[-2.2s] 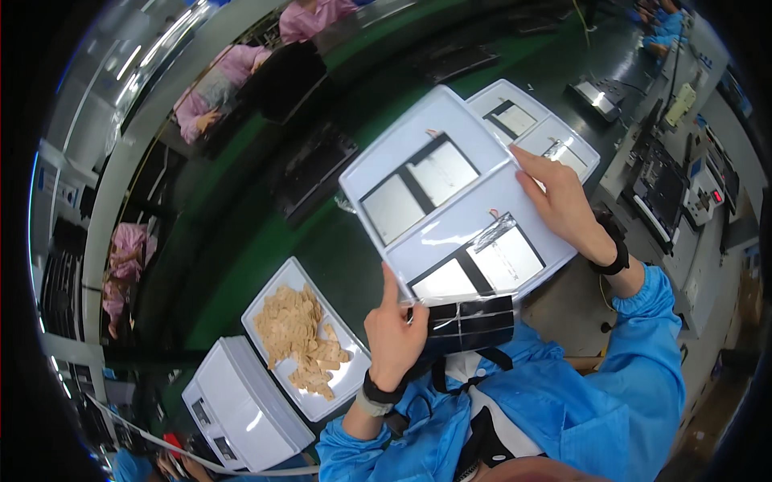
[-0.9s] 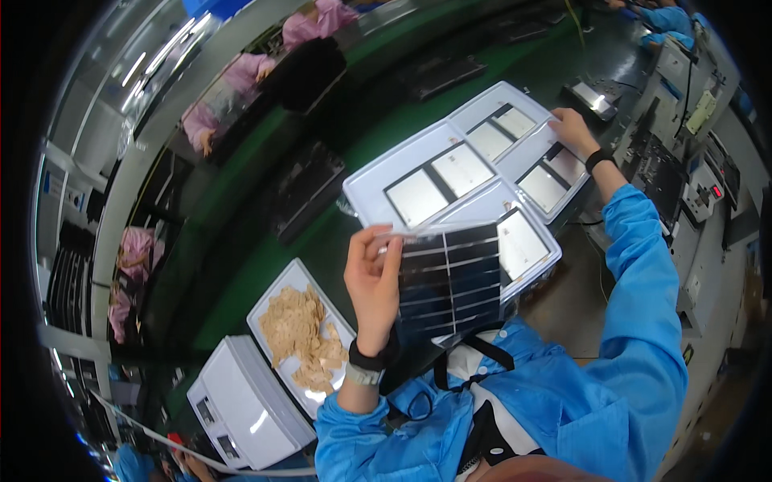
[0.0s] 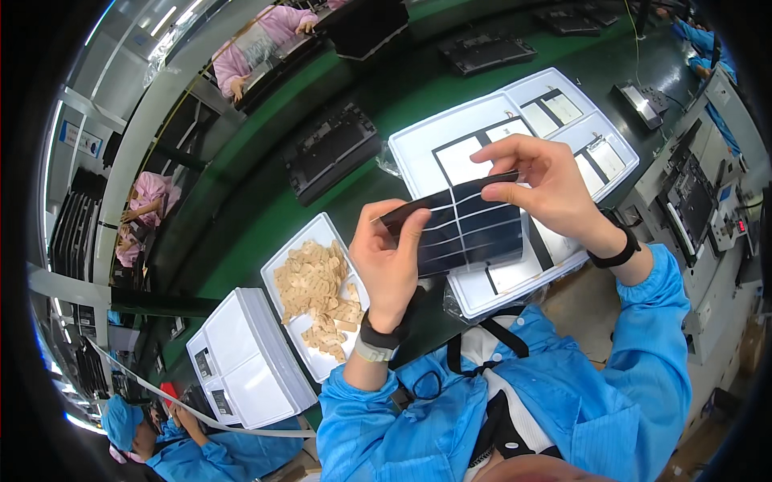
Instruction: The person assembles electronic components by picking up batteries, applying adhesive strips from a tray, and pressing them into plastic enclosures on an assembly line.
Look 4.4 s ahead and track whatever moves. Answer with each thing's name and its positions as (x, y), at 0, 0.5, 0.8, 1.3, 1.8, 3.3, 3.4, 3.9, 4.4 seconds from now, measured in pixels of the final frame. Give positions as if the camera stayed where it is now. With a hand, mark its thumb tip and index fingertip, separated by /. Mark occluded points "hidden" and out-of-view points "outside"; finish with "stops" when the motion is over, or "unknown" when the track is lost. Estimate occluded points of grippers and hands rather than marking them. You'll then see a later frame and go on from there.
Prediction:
sheet of black adhesive strips: (461, 227) (466, 221) (470, 220) (498, 220) (500, 219) (506, 194) (508, 197) (528, 331) (516, 318)
black adhesive strip: hidden (481, 175) (509, 119) (499, 128) stops
black adhesive strip: hidden hidden hidden hidden hidden (494, 145) (496, 154) (553, 204) (548, 208)
left hand: (428, 207)/(408, 206) (423, 200)/(412, 191) (443, 180)/(431, 186) (513, 180)/(486, 144) (513, 185)/(485, 134) (490, 153)/(466, 135) (493, 163)/(468, 137) (529, 256)/(526, 234) (537, 262)/(531, 214)
right hand: (490, 193)/(480, 160) (512, 166)/(502, 143) (534, 118)/(529, 98) (519, 115)/(510, 104) (518, 114)/(510, 100) (523, 145)/(514, 126) (526, 152)/(517, 130) (574, 184)/(557, 156) (564, 190)/(552, 158)

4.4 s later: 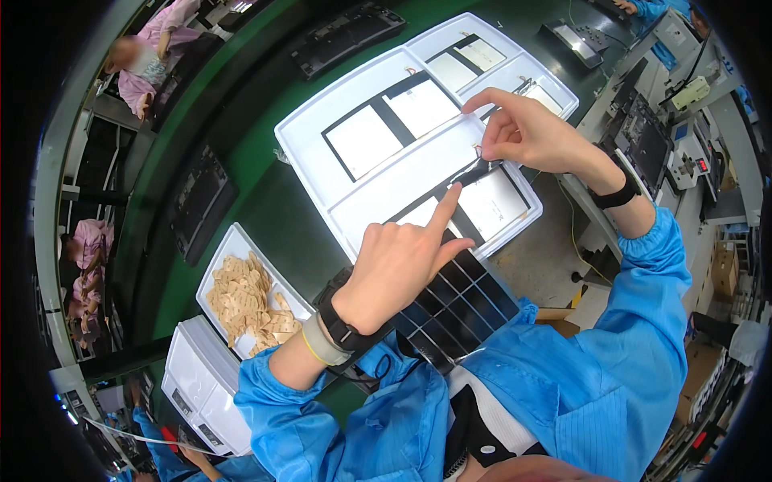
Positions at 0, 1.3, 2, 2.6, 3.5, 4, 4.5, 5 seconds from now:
sheet of black adhesive strips: (452, 307) (448, 140) (418, 124) stops
empty white plastic tray: (205, 390) (205, 390) (220, 385) outside outside outside outside outside
flat black and silver battery: hidden hidden hidden (233, 437) (233, 437) (233, 437) (233, 437) (206, 414)
left hand: (465, 241)/(450, 185) (292, 242)/(260, 211) (190, 401)/(187, 405) outside outside outside (209, 399)/(197, 388) (226, 422)/(209, 418)
right hand: (489, 150)/(470, 114) (478, 114)/(458, 80) (188, 312)/(161, 300) (248, 355)/(240, 355) (262, 361)/(256, 363) (262, 368)/(258, 370) (254, 364)/(250, 365) (197, 257)/(197, 251)

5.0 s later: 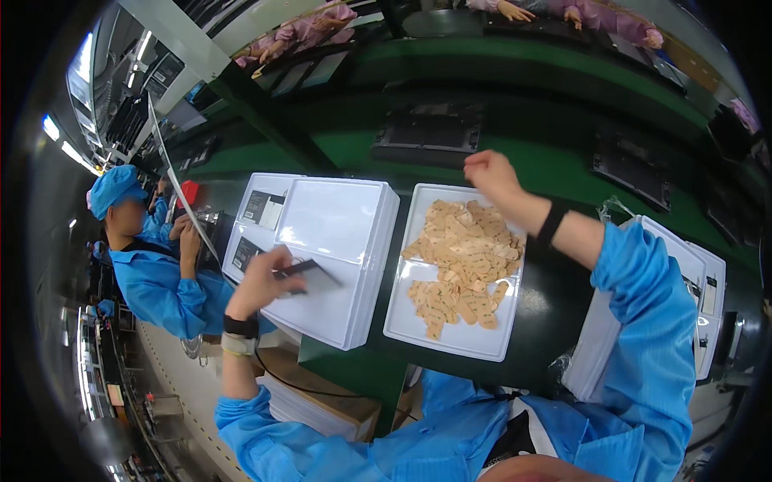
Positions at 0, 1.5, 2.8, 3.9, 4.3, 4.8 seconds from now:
flat black and silver battery: (302, 270) (458, 153) (424, 144) (333, 120) (460, 106) (500, 107)
black plastic tablet enclosure: (428, 133) (428, 133) (428, 133) (428, 133) (428, 133) (449, 130)
left hand: (300, 289)/(287, 266) (448, 130)/(455, 132) (437, 119)/(428, 120) (311, 90)/(353, 80) (468, 131)/(443, 68) (461, 145)/(454, 119)
right hand: (464, 167)/(464, 161) (488, 110)/(487, 100) (448, 161)/(447, 151) (458, 195)/(453, 190) (471, 76)/(469, 67) (526, 102)/(535, 89)

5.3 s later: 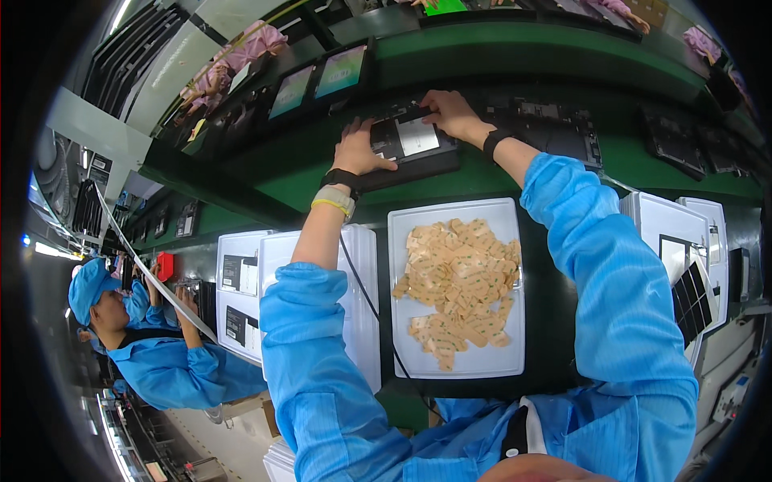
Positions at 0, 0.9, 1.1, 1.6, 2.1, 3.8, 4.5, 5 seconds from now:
white plastic tray: (302, 289) (302, 289) (302, 289) (302, 289) (305, 303) outside outside (295, 481)
flat black and silver battery: (404, 137) (393, 148) (396, 145) (370, 159) (337, 205) stops
black plastic tablet enclosure: (402, 145) (385, 147) (387, 141) (316, 159) stops
left hand: (393, 164)/(373, 116) (384, 175)/(367, 130) (404, 167)/(381, 126) (387, 170)/(347, 139) (258, 280)/(251, 282) outside outside (270, 469)/(263, 470)
right hand: (424, 119)/(425, 103) (420, 161)/(414, 115) (414, 162)/(408, 125) (403, 162)/(394, 130) (375, 226)/(371, 212) (391, 298)/(383, 288) (401, 304)/(399, 294) (400, 305)/(396, 295)

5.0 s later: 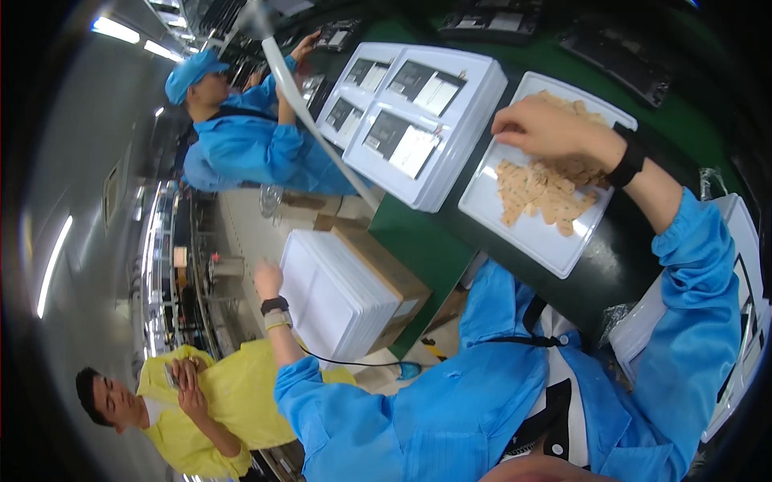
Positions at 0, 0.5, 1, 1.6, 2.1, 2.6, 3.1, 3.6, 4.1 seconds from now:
flat black and silver battery: (426, 87) (443, 78) (560, 39) (562, 40) (550, 33) (531, 20) outside (599, 30) (649, 60)
black plastic tablet enclosure: (615, 60) (615, 60) (615, 60) (615, 60) (615, 60) (615, 60) (615, 60) (544, 35) (598, 56)
left hand: (286, 250)/(279, 249) (437, 96)/(447, 60) (556, 27)/(548, 12) (565, 31)/(553, 21) (564, 25)/(549, 17) (533, 5)/(529, 3) outside (562, 20)/(533, 2) (614, 82)/(608, 58)
right hand: (514, 132)/(514, 127) (501, 123)/(521, 122) (594, 22)/(593, 18) (589, 40)/(588, 35) (573, 55)/(571, 47) (561, 59)/(559, 51) (575, 101)/(579, 90) (654, 40)/(651, 13) (685, 73)/(684, 53)

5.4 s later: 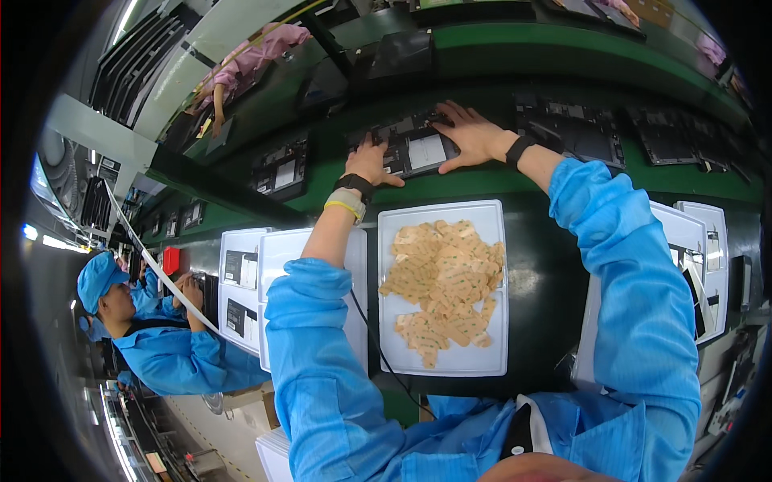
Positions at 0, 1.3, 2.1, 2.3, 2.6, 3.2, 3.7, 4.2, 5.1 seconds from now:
flat black and silver battery: (414, 153) (337, 180) stops
flat black and silver battery: hidden (295, 289) (390, 183) (396, 183) (401, 196) (396, 195) (385, 199) (349, 195) (524, 105)
black plastic tablet enclosure: (404, 147) (336, 192) stops
left hand: (398, 185)/(381, 135) (291, 274)/(277, 252) (382, 174)/(371, 153) (390, 176)/(376, 159) (405, 178)/(383, 167) (396, 180)/(392, 159) (382, 174)/(372, 161) (333, 169)/(351, 157) (495, 139)/(461, 91)
right hand: (444, 168)/(437, 120) (378, 204)/(377, 207) (429, 153)/(422, 148) (419, 163)/(418, 155) (420, 168)/(418, 159) (416, 176)/(413, 169) (409, 198)/(405, 194) (406, 205)/(398, 202) (555, 91)/(549, 62)

